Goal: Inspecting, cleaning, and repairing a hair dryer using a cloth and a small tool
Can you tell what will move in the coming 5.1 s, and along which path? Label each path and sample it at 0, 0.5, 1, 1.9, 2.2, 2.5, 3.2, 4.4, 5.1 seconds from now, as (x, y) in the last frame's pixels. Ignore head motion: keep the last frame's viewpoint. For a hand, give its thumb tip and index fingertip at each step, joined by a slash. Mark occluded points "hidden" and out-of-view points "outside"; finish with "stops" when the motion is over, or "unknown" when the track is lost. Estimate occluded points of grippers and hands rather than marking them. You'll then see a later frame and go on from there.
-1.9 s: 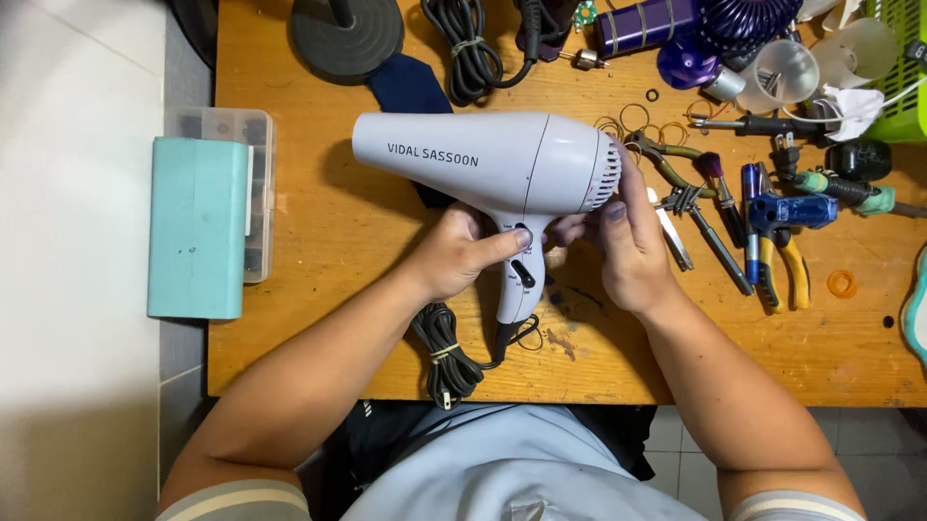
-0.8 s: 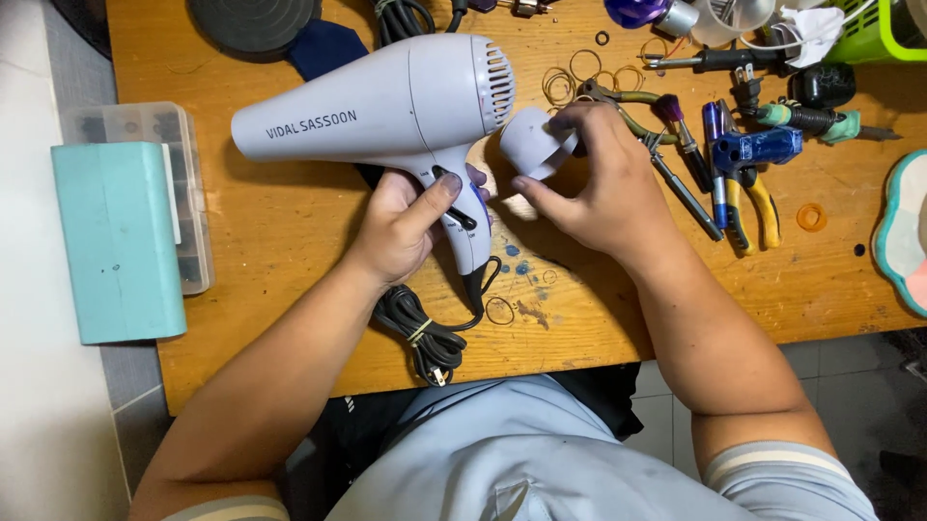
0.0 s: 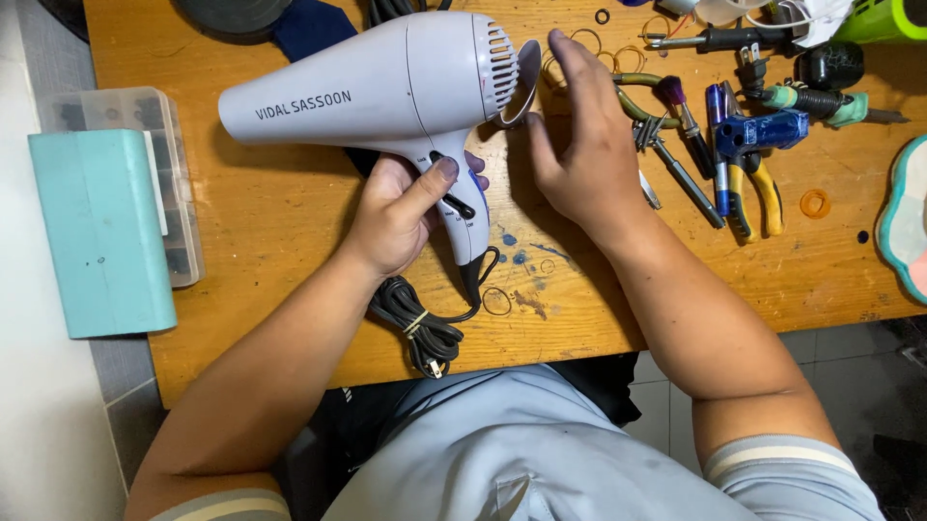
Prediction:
lavender Vidal Sassoon hair dryer: (381, 88) (382, 94) (400, 99) stops
round slotted filter cap: (498, 65) (501, 70) (518, 74) (523, 73) stops
left hand: (452, 167)/(463, 157) (464, 158)/(473, 167) (476, 172)/(483, 156) (471, 169)/(480, 155) (472, 173)/(480, 161) (471, 175)/(481, 167) (481, 188)/(481, 180) (473, 176)/(479, 177) (467, 173)/(473, 165)
right hand: (538, 112)/(557, 35) (483, 209)/(479, 166) (494, 198)/(474, 155) (499, 201)/(476, 154) (500, 203)/(477, 157) (479, 239)/(472, 166) (493, 230)/(482, 155) (488, 237)/(483, 153) (486, 234)/(480, 155)

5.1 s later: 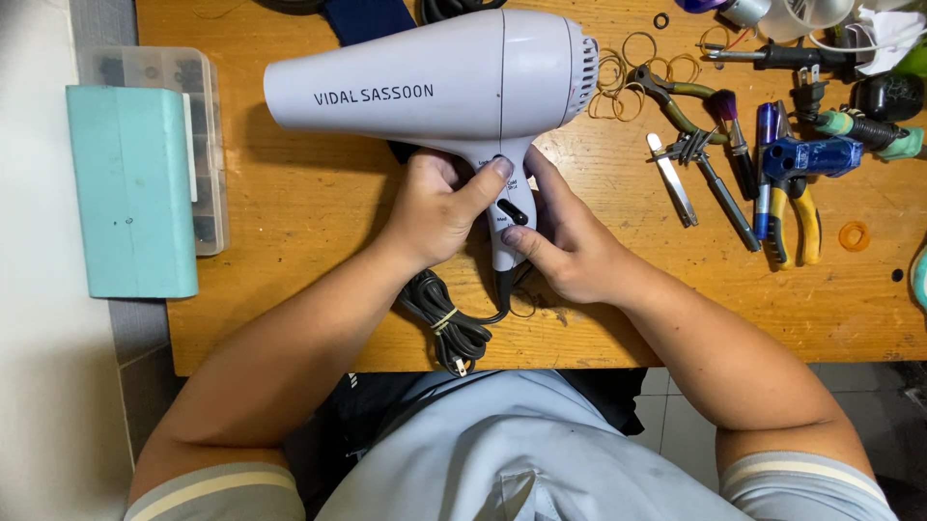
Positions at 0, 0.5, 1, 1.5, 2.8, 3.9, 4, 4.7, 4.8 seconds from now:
lavender Vidal Sassoon hair dryer: (452, 85) (453, 83) (450, 82) (449, 84) (447, 86) (449, 87) (446, 87) (477, 121) (471, 123)
round slotted filter cap: (582, 72) (589, 72) (584, 71) (583, 72) (581, 73) (583, 76) (582, 77) (600, 116) (591, 113)
left hand: (508, 167)/(514, 160) (512, 161)/(522, 150) (500, 171)/(513, 158) (505, 168)/(520, 155) (510, 166)/(519, 157) (502, 175)/(513, 159) (503, 174)/(515, 157) (542, 204)/(529, 220) (536, 207)/(528, 214)
right hand: (518, 232)/(520, 151) (517, 232)/(521, 147) (517, 231)/(523, 144) (518, 231)/(524, 145) (516, 232)/(523, 145) (514, 235)/(521, 150) (508, 239)/(518, 155) (637, 50)/(587, 103) (628, 60)/(594, 99)

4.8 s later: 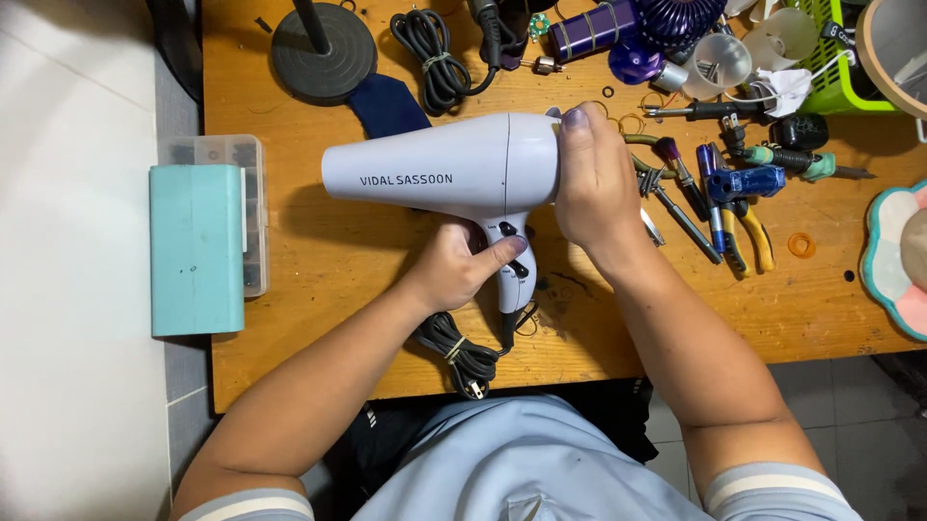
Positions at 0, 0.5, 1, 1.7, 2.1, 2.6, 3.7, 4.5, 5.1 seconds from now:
lavender Vidal Sassoon hair dryer: (469, 172) (464, 169) (463, 163) (438, 152) (434, 141) (425, 134) (351, 138) stops
round slotted filter cap: (561, 156) (558, 136) (566, 138) (634, 141) (611, 159) (601, 163) (361, 172) (289, 141) (297, 144)
navy blue cloth: (387, 110) (387, 110) (387, 110) (387, 110) (387, 110) (387, 110) (387, 110) (376, 101) (488, 183)
left hand: (527, 233)/(521, 241) (516, 239)/(518, 237) (513, 237)/(515, 232) (498, 218)/(501, 199) (490, 212)/(496, 204) (478, 197)/(485, 202) (363, 163)/(376, 128) (301, 135)/(268, 103) (310, 138)/(282, 109)
right hand: (581, 116)/(562, 148) (568, 130)/(556, 136) (581, 127)/(558, 124) (672, 106)/(630, 96) (656, 129)/(601, 101) (618, 182)/(589, 125) (494, 190)/(508, 154) (442, 227)/(426, 206) (518, 221)/(511, 198)

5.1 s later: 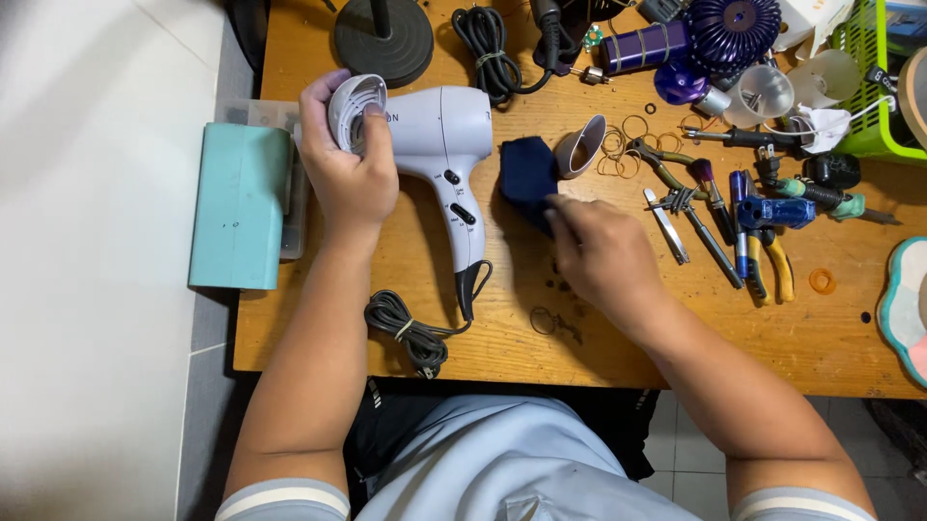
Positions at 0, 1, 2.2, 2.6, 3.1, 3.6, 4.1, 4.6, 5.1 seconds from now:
round slotted filter cap: (356, 113) hidden (521, 208) (520, 219) (519, 233) (539, 256) (545, 262) (550, 252) (554, 244)
navy blue cloth: (529, 177) (574, 197) (537, 240) (524, 222) (570, 205) (580, 218) (575, 216) (550, 224) (556, 263)
left hand: (369, 109)/(348, 77) (529, 186)/(551, 171) (478, 190)/(539, 204) (471, 195)/(506, 197) (483, 193)/(535, 234) (515, 231)/(561, 213) (540, 268)/(569, 243) (535, 217)/(572, 242) (559, 244)/(551, 278)
right hand: (552, 217)/(547, 195) (540, 254)/(550, 241) (526, 279)/(534, 277) (532, 282)/(514, 251) (601, 232)/(607, 229) (584, 232)/(613, 235) (623, 207)/(623, 209) (574, 294)/(562, 271) (572, 246)/(561, 233)

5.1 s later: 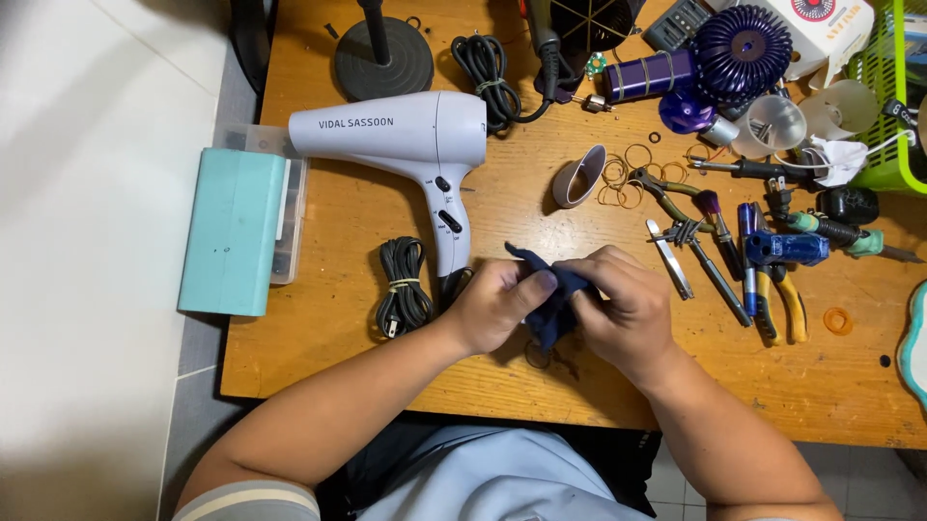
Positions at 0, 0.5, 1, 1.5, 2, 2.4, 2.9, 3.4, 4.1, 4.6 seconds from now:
round slotted filter cap: (548, 280) (553, 271) (555, 284) (547, 279) (570, 257) (576, 252) (576, 246) (564, 248) stops
navy blue cloth: (550, 298) (557, 298) (551, 293) (558, 295) (575, 284) (581, 280) (583, 271) (572, 270) (571, 278) (565, 276)
left hand: (554, 279)/(546, 312) (551, 270)/(555, 287) (559, 294)/(561, 239) (523, 238)/(568, 252) (551, 282)/(556, 250) (556, 273)/(561, 258) (553, 273)/(542, 269) (538, 263)/(530, 271) (538, 257)/(535, 250) (540, 257)/(539, 246)
right hand: (567, 282)/(555, 269) (579, 271)/(563, 267) (559, 286)/(555, 271) (580, 285)/(555, 255) (599, 265)/(581, 235) (587, 252)/(575, 246) (586, 240)/(584, 256) (585, 251)/(573, 230) (589, 255)/(595, 246) (575, 255)/(574, 228)

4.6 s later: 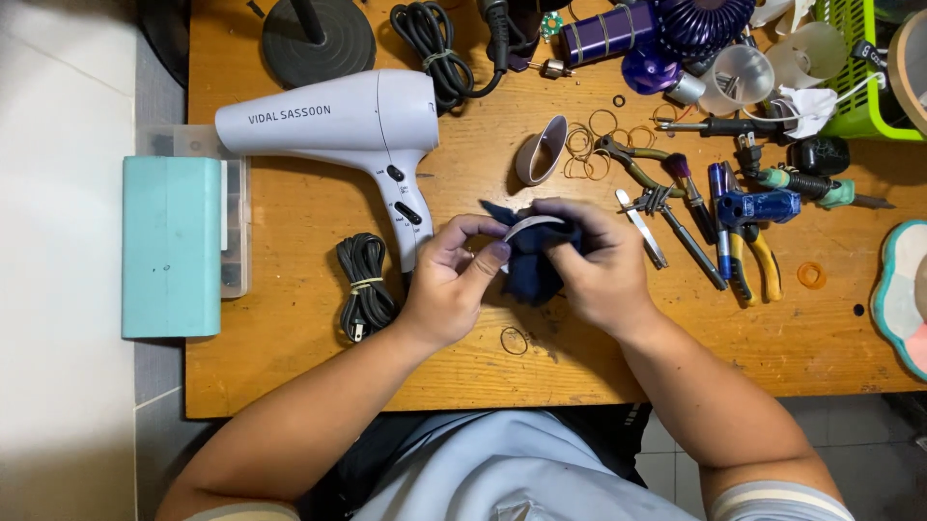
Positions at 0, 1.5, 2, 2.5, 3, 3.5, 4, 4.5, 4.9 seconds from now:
round slotted filter cap: (532, 229) (537, 234) (516, 261) (498, 286) (496, 296) (517, 263) (506, 261) (507, 235) (515, 239)
navy blue cloth: (535, 259) (555, 259) (523, 281) (526, 292) (524, 297) (526, 298) (524, 290) (525, 255) (534, 252)
left hand: (505, 244)/(504, 232) (509, 250)/(513, 249) (522, 257)/(521, 249) (499, 243)/(517, 230) (503, 243)/(524, 222) (507, 242)/(531, 216) (489, 235)/(517, 209) (496, 228)/(497, 177) (502, 245)/(498, 191)
right hand: (543, 236)/(539, 208) (570, 234)/(581, 233) (512, 264)/(510, 251) (537, 261)/(517, 249) (536, 261)/(520, 254) (537, 269)/(517, 254) (508, 281)/(516, 246) (528, 251)/(523, 211) (549, 239)/(529, 216)

